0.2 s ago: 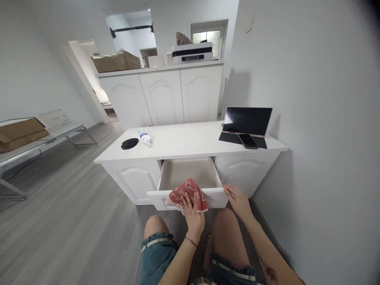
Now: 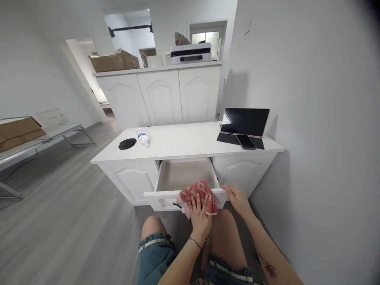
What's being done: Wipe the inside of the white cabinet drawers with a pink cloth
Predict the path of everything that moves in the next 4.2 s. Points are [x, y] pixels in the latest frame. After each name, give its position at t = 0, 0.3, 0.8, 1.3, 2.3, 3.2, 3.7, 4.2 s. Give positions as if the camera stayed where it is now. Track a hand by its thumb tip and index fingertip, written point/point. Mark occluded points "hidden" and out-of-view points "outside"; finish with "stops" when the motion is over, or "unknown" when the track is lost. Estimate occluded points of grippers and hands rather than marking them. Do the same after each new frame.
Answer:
pink patterned cloth: [199, 196] [215, 200] [213, 207] [172, 212] [201, 202] [173, 206] [162, 207] [172, 198]
white drawer with black handle: [186, 199] [186, 200] [186, 199] [186, 199] [185, 198] [186, 198] [187, 196] [186, 184]
left hand: [207, 210]/[206, 195] [223, 213]/[223, 199] [208, 218]/[218, 209] [167, 218]/[175, 211] [200, 215]/[207, 202] unknown
right hand: [226, 186]/[219, 187] [226, 183]/[222, 192] [216, 189]/[218, 191] [217, 189]/[218, 191] [218, 188]/[218, 190] [217, 193]/[217, 189] [188, 205]/[185, 203] [187, 190]/[184, 191]

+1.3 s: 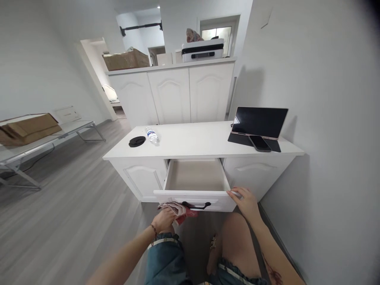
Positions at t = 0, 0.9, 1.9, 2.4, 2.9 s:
pink patterned cloth: [180, 211] [211, 204] [182, 206] [170, 206] [180, 197]
white drawer with black handle: [196, 200] [194, 199] [196, 199] [196, 197] [195, 184]
left hand: [175, 217]/[183, 211] [210, 217]/[217, 204] unknown
right hand: [229, 192]/[230, 194] [230, 191]/[230, 193] [229, 196]/[229, 192] [197, 206]/[194, 203] [196, 191]/[194, 191]

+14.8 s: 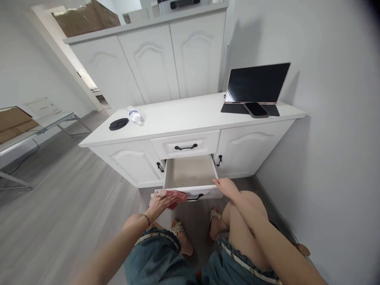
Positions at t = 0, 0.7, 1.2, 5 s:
pink patterned cloth: [172, 198] [211, 188] [185, 192] hidden
white drawer with black handle: [191, 193] [190, 193] [192, 191] [186, 163]
left hand: [168, 201]/[177, 196] [217, 198]/[227, 195] [180, 200]/[192, 194] unknown
right hand: [213, 179]/[218, 187] [218, 176]/[216, 173] [215, 175]/[214, 172] [186, 148]/[184, 150]

